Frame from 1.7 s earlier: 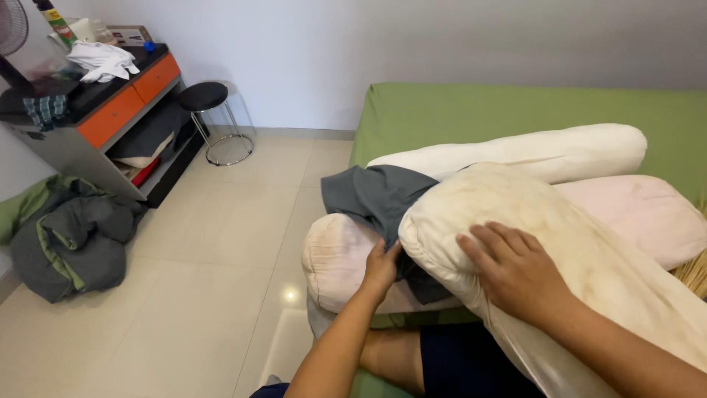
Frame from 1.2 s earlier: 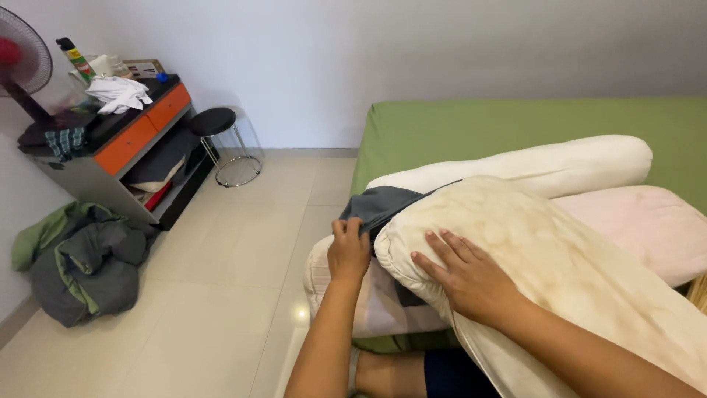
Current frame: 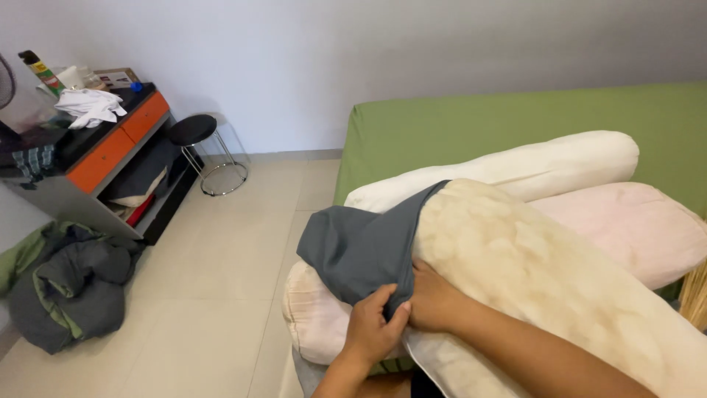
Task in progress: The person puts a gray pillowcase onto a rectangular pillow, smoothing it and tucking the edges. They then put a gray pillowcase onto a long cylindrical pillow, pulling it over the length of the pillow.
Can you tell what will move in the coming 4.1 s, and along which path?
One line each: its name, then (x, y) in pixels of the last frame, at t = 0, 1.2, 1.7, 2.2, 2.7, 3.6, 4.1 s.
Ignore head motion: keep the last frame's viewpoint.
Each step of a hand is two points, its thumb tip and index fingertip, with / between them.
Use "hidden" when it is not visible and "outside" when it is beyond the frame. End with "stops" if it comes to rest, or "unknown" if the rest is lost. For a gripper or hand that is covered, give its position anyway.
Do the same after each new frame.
stained cream rectangular pillow: (536, 290) (461, 273) (526, 292) (519, 310) (536, 271) (554, 271) (560, 272)
gray pillowcase: (367, 249) (406, 168) (388, 210) (414, 202) (431, 198) (415, 216) (415, 213)
left hand: (407, 304)/(398, 288) (377, 185)/(378, 162) (479, 225)/(467, 228) (424, 238)/(415, 231) (408, 280)/(392, 261) (474, 312)/(449, 308) (464, 242)/(460, 223)
right hand: (396, 323)/(377, 302) (461, 308)/(444, 223) (431, 274)/(426, 246) (450, 258)/(455, 232) (460, 314)/(460, 262) (460, 310)/(452, 287) (475, 301)/(487, 244)

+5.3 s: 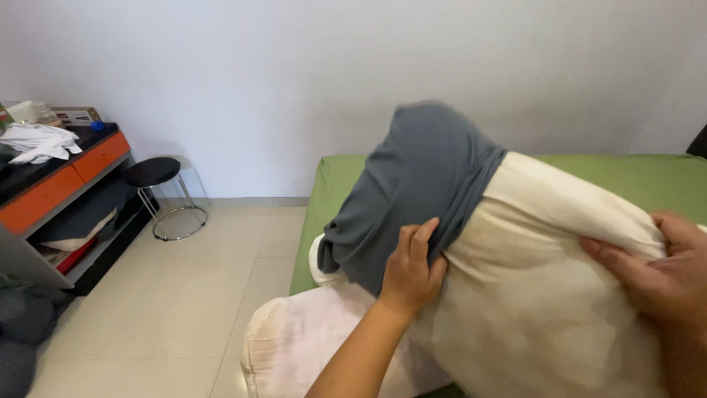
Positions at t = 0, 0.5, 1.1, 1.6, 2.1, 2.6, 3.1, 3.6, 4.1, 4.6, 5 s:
stained cream rectangular pillow: (530, 276) (430, 325) (469, 308) (467, 379) (444, 359) (464, 323) (450, 335) (436, 328) (445, 345) (471, 354) (459, 351)
gray pillowcase: (414, 193) (330, 257) (335, 279) (386, 284) (369, 276) (370, 280) (365, 274) (352, 273) (367, 280) (365, 276) (352, 288)
left hand: (440, 254)/(432, 220) (343, 285)/(319, 260) (401, 375)/(383, 369) (354, 367)/(345, 357) (328, 345)/(324, 334) (289, 264)/(284, 270) (276, 310)/(267, 295) (339, 380)/(333, 376) (322, 304)/(308, 280) (379, 351)/(374, 352) (366, 346)/(361, 347)
right hand: (587, 244)/(605, 234) (484, 359)/(455, 298) (400, 254)/(393, 221) (482, 349)/(480, 333) (414, 326)/(425, 304) (391, 376)/(386, 332) (391, 360)/(386, 308) (354, 332)/(342, 287) (418, 347)/(408, 336) (408, 363)/(412, 353) (398, 241)/(384, 229)

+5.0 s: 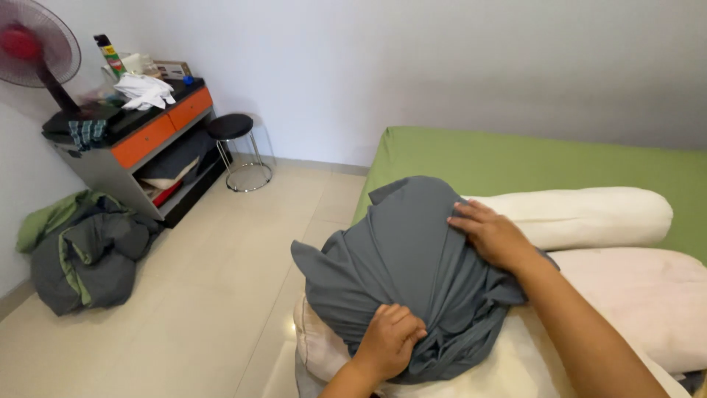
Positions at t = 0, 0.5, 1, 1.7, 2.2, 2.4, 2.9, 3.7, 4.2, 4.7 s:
stained cream rectangular pillow: (525, 359) (583, 325) (535, 355) (515, 359) (634, 326) (622, 240) (543, 305) (551, 294) (547, 329) (531, 319)
gray pillowcase: (414, 271) (440, 265) (429, 271) (434, 277) (539, 172) (484, 185) (448, 251) (448, 256) (454, 278) (455, 270)
left hand: (423, 332)/(418, 331) (415, 293)/(405, 259) (410, 338)/(410, 329) (384, 362)/(369, 326) (445, 309)/(422, 252) (425, 272)/(397, 228) (407, 280)/(393, 260) (467, 355)/(463, 353) (388, 310)/(382, 308) (366, 312)/(361, 308)
right hand: (470, 231)/(455, 216) (508, 288)/(523, 296) (503, 254)/(517, 264) (545, 267)/(553, 284) outside (594, 281)/(639, 267) (513, 312)/(512, 266) (497, 259)/(474, 228) (510, 278)/(510, 269) (541, 247)/(569, 210)

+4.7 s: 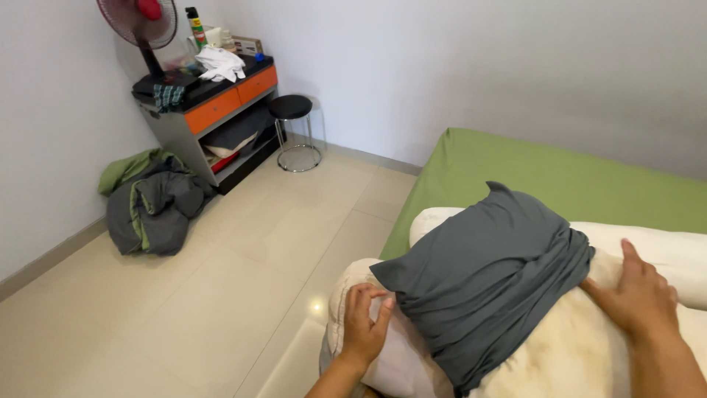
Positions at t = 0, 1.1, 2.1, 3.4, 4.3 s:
stained cream rectangular pillow: (558, 343) (586, 348) (678, 384) outside (534, 319)
gray pillowcase: (486, 276) (469, 285) (494, 304) (492, 292) (481, 209)
left hand: (391, 300)/(386, 295) (414, 243)/(418, 254) (411, 243)/(404, 234) (397, 342)/(397, 341) (433, 248)/(433, 246)
right hand: (582, 272)/(622, 239) (560, 266)/(554, 234) (598, 395)/(591, 355) outside/(545, 382) (486, 292)/(490, 289)

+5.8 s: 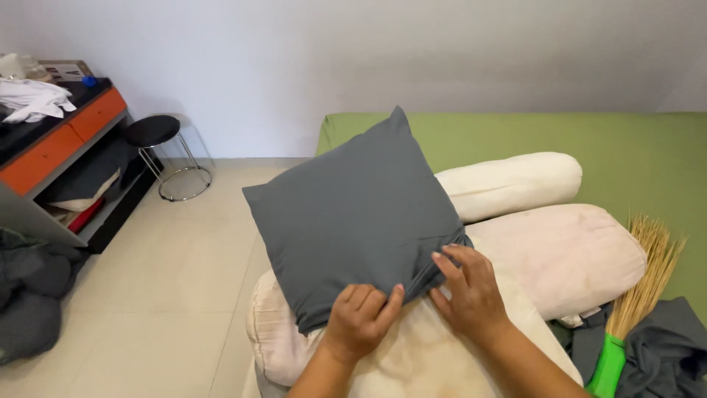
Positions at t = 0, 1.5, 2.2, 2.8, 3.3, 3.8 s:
stained cream rectangular pillow: (431, 343) (442, 335) (507, 274) (380, 285) (346, 360) (420, 378)
gray pillowcase: (353, 221) (391, 237) (432, 98) (363, 192) (370, 241) (359, 254)
left hand: (386, 299)/(394, 287) (315, 364)/(321, 335) (434, 305)/(408, 245) (288, 331)/(292, 321) (326, 295)/(262, 274) (323, 394)/(310, 385)
right hand: (437, 277)/(445, 260) (525, 263)/(506, 267) (464, 232)/(427, 173) (413, 287)/(413, 255) (440, 330)/(435, 317) (469, 289)/(461, 270)

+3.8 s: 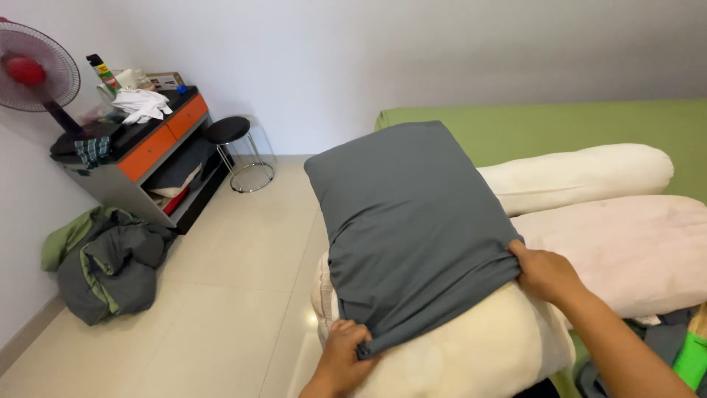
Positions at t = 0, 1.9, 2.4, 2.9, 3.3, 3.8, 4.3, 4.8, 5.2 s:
stained cream rectangular pillow: (470, 348) (431, 271) (433, 234) (441, 257) (440, 267) (440, 300) (437, 309) (444, 347) (442, 334)
gray pillowcase: (409, 232) (426, 260) (456, 190) (400, 177) (399, 176) (409, 189) (414, 198) (415, 222) (420, 209)
right hand: (521, 269)/(513, 251) (539, 282)/(552, 270) (523, 304)/(539, 278) (639, 283)/(645, 268) (479, 227)/(483, 199) (462, 243)/(455, 235) (530, 268)/(531, 249) (535, 291)/(530, 291) (509, 318)/(515, 292)

